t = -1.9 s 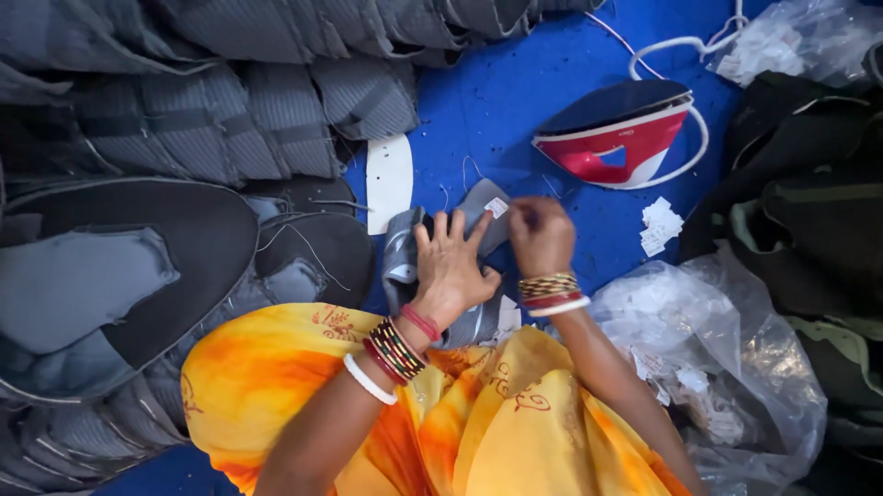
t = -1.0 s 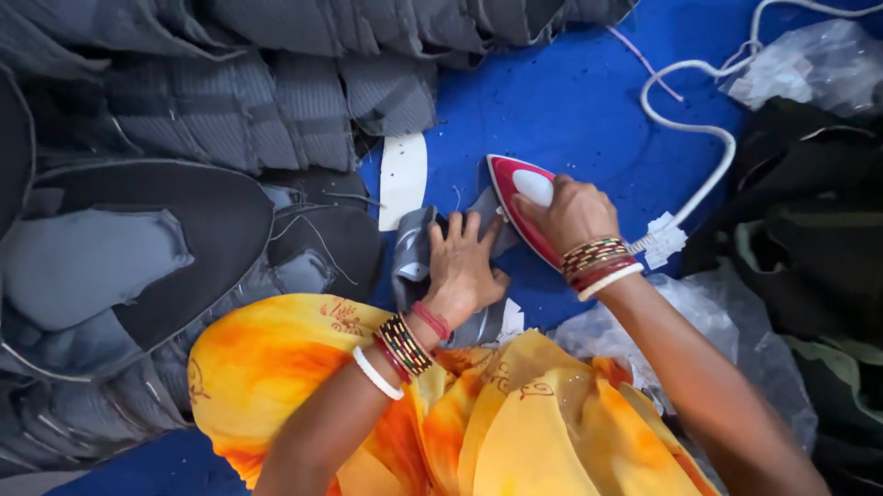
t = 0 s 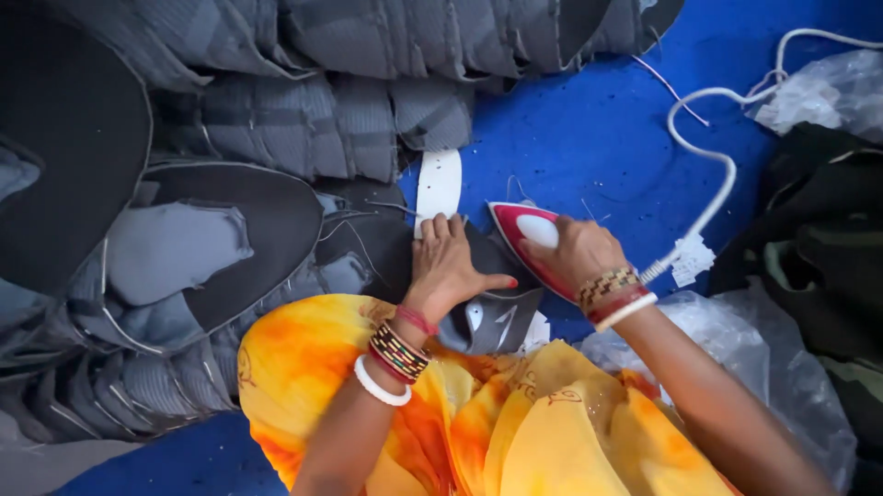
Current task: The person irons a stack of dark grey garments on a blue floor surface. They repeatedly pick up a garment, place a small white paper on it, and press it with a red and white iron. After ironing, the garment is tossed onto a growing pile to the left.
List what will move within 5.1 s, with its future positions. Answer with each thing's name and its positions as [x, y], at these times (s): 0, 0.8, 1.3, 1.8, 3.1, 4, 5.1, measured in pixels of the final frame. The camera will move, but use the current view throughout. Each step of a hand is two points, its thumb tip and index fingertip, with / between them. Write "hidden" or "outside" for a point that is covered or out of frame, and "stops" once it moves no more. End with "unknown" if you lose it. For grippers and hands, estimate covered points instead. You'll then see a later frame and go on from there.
red and white iron: [539, 245] [646, 167] [653, 171] stops
grey fabric shoe upper: [479, 289] [152, 152] hidden hidden hidden hidden hidden
grey fabric shoe upper: hidden outside outside outside [466, 228] [530, 236] [498, 264]
left hand: [512, 285]/[455, 217] [103, 331]/outside [384, 178]/[408, 154] [446, 189]/[461, 175] [405, 181]/[412, 180] [466, 202]/[476, 191] [520, 268]/[521, 250]
right hand: [521, 239]/[551, 227] [713, 168]/[682, 148] [701, 161]/[712, 158] outside [564, 287]/[537, 218] [489, 284]/[528, 217] [551, 334]/[555, 323]

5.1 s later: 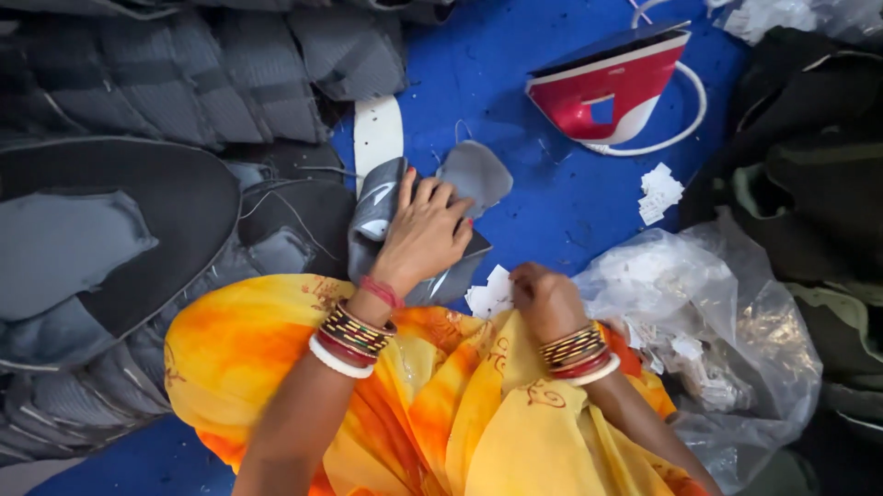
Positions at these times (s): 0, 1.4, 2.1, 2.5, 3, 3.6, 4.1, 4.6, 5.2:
red and white iron: [607, 90] [607, 90] [607, 90] [596, 70] [501, 161] [491, 181] [491, 202] [499, 130] [599, 107]
grey fabric shoe upper: [421, 227] [412, 221] [410, 227] [407, 228] [394, 225] [398, 239] [398, 254] [403, 243] hidden
left hand: [468, 223]/[469, 203] [472, 218]/[469, 171] [475, 217]/[467, 170] [472, 216]/[464, 172] [468, 217]/[459, 171] [480, 235]/[446, 185] [469, 239]/[400, 159] [471, 238]/[400, 156] unknown
right hand: [510, 289]/[514, 277] [491, 168]/[491, 159] [509, 168]/[518, 158] [594, 110]/[606, 97] [478, 154]/[525, 149] [469, 171]/[512, 164] [474, 198]/[509, 180] [478, 119]/[524, 109] [674, 114]/[648, 98]

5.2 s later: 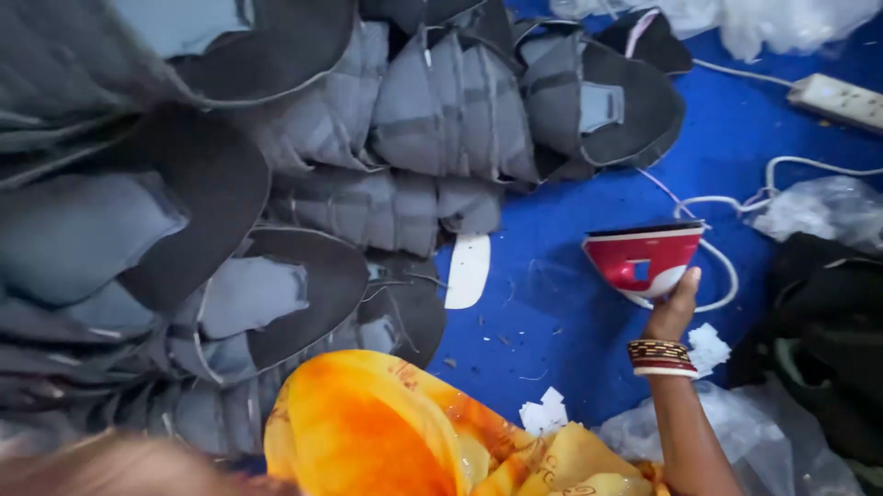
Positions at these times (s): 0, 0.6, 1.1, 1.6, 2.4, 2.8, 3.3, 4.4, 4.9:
red and white iron: [642, 262] [649, 257] [649, 257] [649, 257] [649, 257] [649, 257] [649, 257] [584, 278] [561, 265]
grey fabric shoe upper: [600, 99] [588, 100] [473, 276] [489, 378] [537, 331] [523, 330] [513, 333] [495, 335] [499, 333]
left hand: [304, 338]/[254, 182] [310, 299]/[350, 246] [422, 260]/[432, 248] [553, 298]/[525, 222] [518, 349]/[524, 319] [519, 354]/[522, 317] [521, 350]/[530, 300] [524, 346]/[529, 298] [530, 348]/[513, 340]
right hand: [706, 275]/[682, 260] [588, 96]/[611, 79] [551, 377]/[521, 365] [476, 376]/[466, 344] [701, 367]/[713, 362] [710, 358]/[711, 356] [547, 301]/[550, 297] [578, 274]/[609, 272] [545, 258]/[577, 258]

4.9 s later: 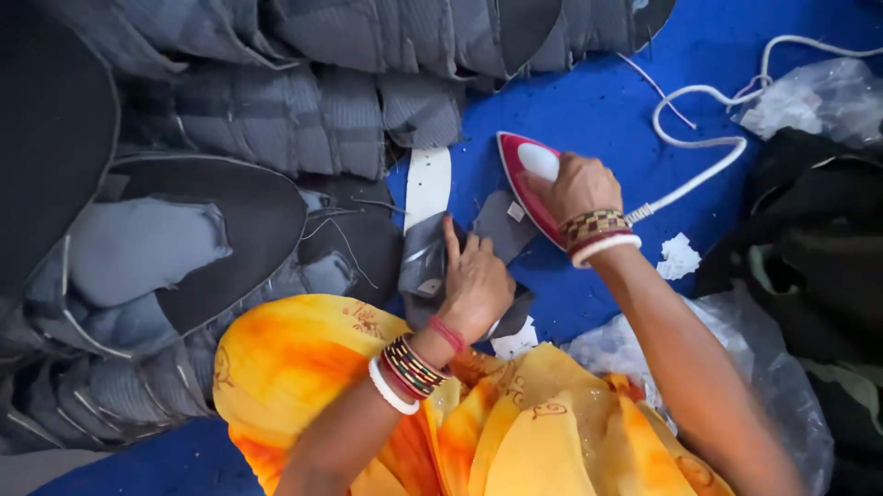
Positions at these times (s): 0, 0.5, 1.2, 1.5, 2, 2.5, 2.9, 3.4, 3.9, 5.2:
red and white iron: [541, 183] [513, 208] [537, 190] [651, 105] [654, 183] [707, 186] stops
grey fabric shoe upper: [466, 271] [462, 278] [468, 277] [495, 256] hidden hidden hidden hidden hidden hidden
grey fabric shoe upper: hidden hidden [499, 4] [499, 4] [499, 4] outside outside [548, 73] [508, 264] [473, 271]
left hand: [506, 276]/[488, 267] [509, 276]/[486, 267] [514, 310]/[491, 254] [424, 260]/[445, 228] outside [399, 182]/[427, 160] [428, 189]/[450, 170] [416, 187]/[434, 149] [515, 241]/[500, 209] [504, 271]/[504, 247]
right hand: [523, 174]/[560, 172] [496, 198]/[534, 192] [523, 166]/[559, 163] [700, 115]/[669, 112] [715, 203]/[689, 179] outside outside [587, 221]/[546, 208] [461, 311]/[462, 273] [577, 300]/[566, 294]

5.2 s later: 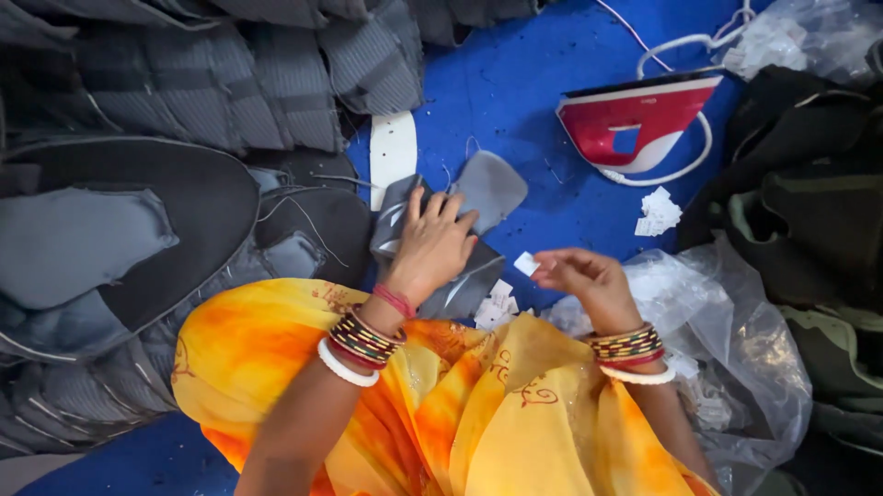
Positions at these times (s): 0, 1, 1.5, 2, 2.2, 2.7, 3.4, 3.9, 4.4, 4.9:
red and white iron: [637, 124] [637, 124] [637, 124] [612, 104] [553, 134] [500, 162] [486, 171] [494, 181] [635, 112] [646, 136]
grey fabric shoe upper: [441, 241] [435, 247] [437, 245] [438, 244] [440, 244] [432, 247] [439, 258] [436, 255] outside hidden
small white paper label: [526, 263] [490, 184] [490, 176] [491, 180] [491, 180] [491, 180] hidden hidden hidden hidden
left hand: [473, 239]/[473, 214] [475, 246]/[483, 189] [480, 244]/[485, 182] [481, 243]/[485, 183] [482, 245]/[484, 188] [478, 244]/[479, 193] [475, 255]/[457, 208] [464, 255]/[414, 169] outside [352, 138]/[339, 80]
right hand: [550, 265]/[539, 259] [499, 182]/[492, 171] [501, 173]/[504, 168] [620, 141]/[635, 129] [575, 138]/[602, 139] [491, 155]/[539, 152] [471, 158]/[514, 155] [478, 167]/[518, 158] [701, 107]/[674, 78] [676, 178]/[675, 178]

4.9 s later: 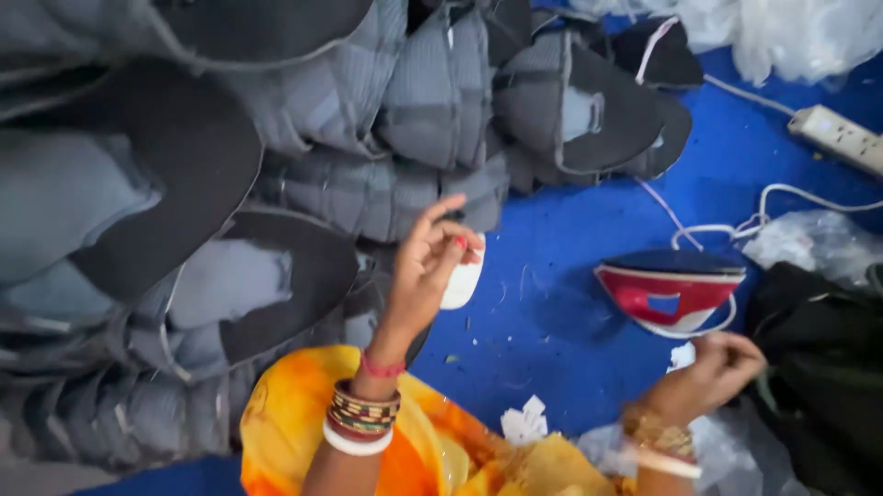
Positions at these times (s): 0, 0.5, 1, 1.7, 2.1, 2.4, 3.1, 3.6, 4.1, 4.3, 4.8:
red and white iron: [669, 291] [669, 291] [669, 291] [669, 291] [669, 291] [669, 291] [669, 291] [669, 291] [630, 269] [563, 297] [554, 271]
grey fabric shoe upper: [577, 107] [608, 84] [525, 279] [539, 350] [529, 346] [515, 347] [505, 349] [501, 349] [498, 352] [496, 354] [506, 350]
left hand: [464, 240]/[462, 199] [484, 244]/[491, 219] [482, 251]/[470, 261] [528, 354]/[533, 330] [528, 353]/[517, 316] [523, 353]/[509, 314] [523, 360]/[516, 311] [530, 358]/[518, 301] [532, 360]/[520, 305] [532, 361]/[518, 304] [525, 357]/[506, 327]
right hand: [704, 319]/[703, 320] [564, 126]/[580, 107] [548, 370]/[541, 329] [602, 339]/[599, 310] [679, 368]/[683, 356] [678, 362]/[686, 360] [538, 307]/[537, 302] [568, 310]/[584, 306] [626, 276]/[637, 268] [548, 287]/[580, 283] [535, 262]/[566, 263]

